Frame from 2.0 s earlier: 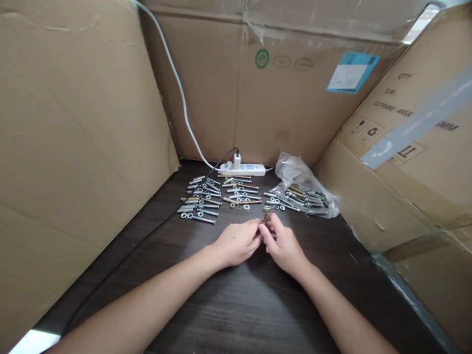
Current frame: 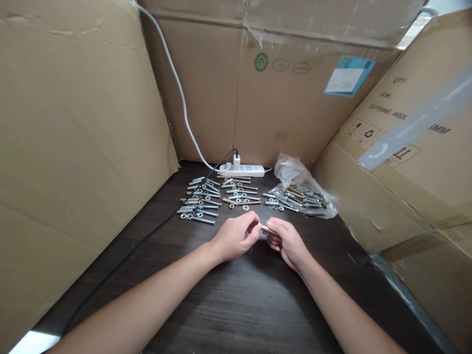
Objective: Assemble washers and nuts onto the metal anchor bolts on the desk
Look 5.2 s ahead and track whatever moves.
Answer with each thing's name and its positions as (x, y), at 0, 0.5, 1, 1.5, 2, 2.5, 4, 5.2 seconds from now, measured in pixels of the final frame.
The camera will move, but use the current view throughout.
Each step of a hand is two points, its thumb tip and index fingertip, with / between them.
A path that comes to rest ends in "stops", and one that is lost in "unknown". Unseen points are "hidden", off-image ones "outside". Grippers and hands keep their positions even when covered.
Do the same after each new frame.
right hand: (268, 223)/(273, 234) (272, 225)/(269, 228) (274, 222)/(266, 222) (273, 221)/(265, 220) (271, 223)/(264, 226) stops

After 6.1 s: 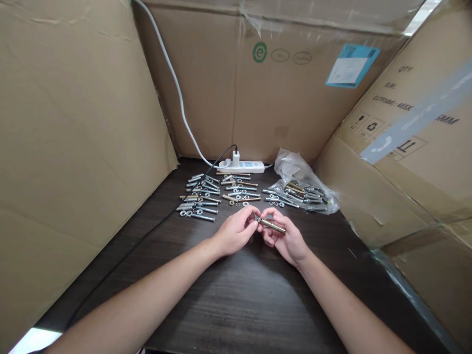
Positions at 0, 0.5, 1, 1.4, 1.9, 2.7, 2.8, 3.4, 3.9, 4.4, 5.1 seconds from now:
right hand: (273, 217)/(265, 218) (272, 217)/(265, 218) (272, 218)/(265, 218) (267, 221)/(264, 218) (262, 220)/(262, 225) (263, 220)/(267, 227) (263, 220)/(268, 227) (263, 220)/(266, 226) (264, 219)/(266, 224) (265, 219)/(269, 226) (265, 217)/(273, 226)

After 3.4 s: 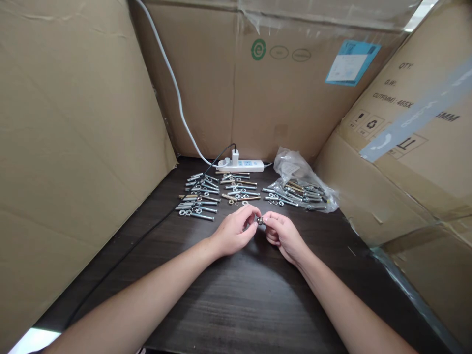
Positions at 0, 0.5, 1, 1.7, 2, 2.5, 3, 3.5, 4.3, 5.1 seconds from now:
brass anchor bolt: (264, 223) (264, 224) (264, 222) (266, 223) (265, 224) (260, 223) (261, 219) (222, 258) (214, 252) (216, 259)
left hand: (256, 225)/(260, 221) (259, 226)/(259, 226) (256, 226)/(262, 221) (258, 226)/(261, 223) (259, 225)/(259, 225) (254, 221)/(254, 221) (251, 210)/(253, 217) (265, 215)/(266, 215) (280, 218)/(278, 219) (280, 226)/(284, 224)
right hand: (262, 218)/(265, 224) (263, 218)/(265, 223) (264, 218)/(269, 225) (264, 215)/(272, 225) (263, 217)/(269, 225) (263, 224)/(264, 230) (265, 225)/(264, 225) (232, 262)/(226, 258) (222, 260)/(219, 256) (229, 264)/(229, 266)

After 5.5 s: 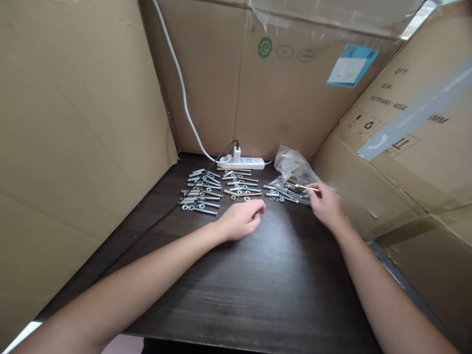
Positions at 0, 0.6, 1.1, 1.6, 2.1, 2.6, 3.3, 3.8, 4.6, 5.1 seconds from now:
silver anchor bolt: (279, 195) (279, 195) (279, 195) (276, 195) (275, 195) (273, 193) (270, 188) (256, 208) (253, 213) (251, 215)
left hand: (256, 217)/(263, 217) (230, 201)/(234, 201) (231, 204)/(236, 198) (234, 207)/(241, 200) (239, 214)/(246, 210) (240, 217)/(247, 214) (242, 211)/(249, 197) (245, 213)/(254, 195) (248, 225)/(257, 202) (246, 226)/(256, 204)
right hand: (308, 191)/(307, 191) (314, 193)/(309, 189) (312, 190)/(306, 186) (287, 199)/(283, 197) (288, 200)/(282, 197) (283, 200)/(276, 194) (278, 198)/(274, 195) (259, 213)/(256, 209) (254, 215)/(252, 212) (250, 220)/(248, 214)

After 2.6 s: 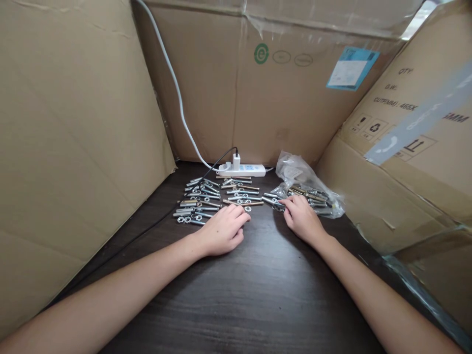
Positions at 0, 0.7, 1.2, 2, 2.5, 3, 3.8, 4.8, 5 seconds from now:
silver anchor bolt: (276, 202) (272, 197) (258, 219) (255, 225) (252, 227) stops
left hand: (241, 229)/(248, 226) (242, 223)/(250, 207) (246, 226)/(255, 205) (250, 239)/(258, 213) (247, 240)/(257, 216) (246, 239)/(257, 217) (246, 242)/(258, 218) stops
right hand: (287, 210)/(279, 203) (281, 208)/(277, 204) (261, 225)/(257, 220) (255, 229)/(253, 224) (252, 234)/(249, 226) (286, 209)/(283, 205) (285, 212)/(281, 209) (281, 212)/(281, 212) (274, 212)/(273, 214)

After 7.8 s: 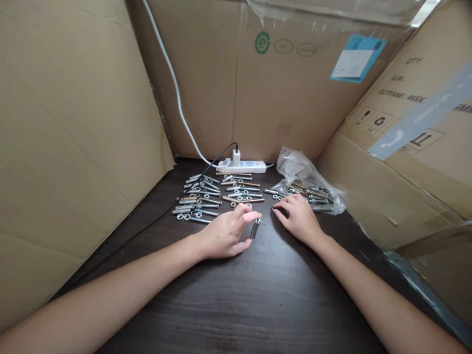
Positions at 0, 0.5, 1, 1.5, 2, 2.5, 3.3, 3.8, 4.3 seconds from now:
thin spring washer: (274, 207) (274, 207) (276, 207) (263, 214) (262, 217) (261, 219) (260, 220) (258, 215) (261, 218)
silver hex nut: (285, 206) (285, 206) (285, 206) (285, 206) (285, 206) (285, 206) (285, 206) (284, 207) (264, 215)
left hand: (247, 238)/(261, 219) (248, 240)/(261, 219) (250, 242)/(262, 220) (251, 246)/(264, 219) (257, 252)/(264, 220) (255, 248)/(263, 214) (250, 234)/(263, 217) (248, 235)/(259, 213) (249, 240)/(263, 214)
right hand: (275, 211)/(274, 209) (277, 212)/(276, 211) (278, 209)/(278, 211) (266, 217)/(263, 222) (268, 219)/(263, 220) (270, 222)/(263, 218) (290, 204)/(285, 202) (286, 209)/(283, 207) (265, 216)/(258, 213)

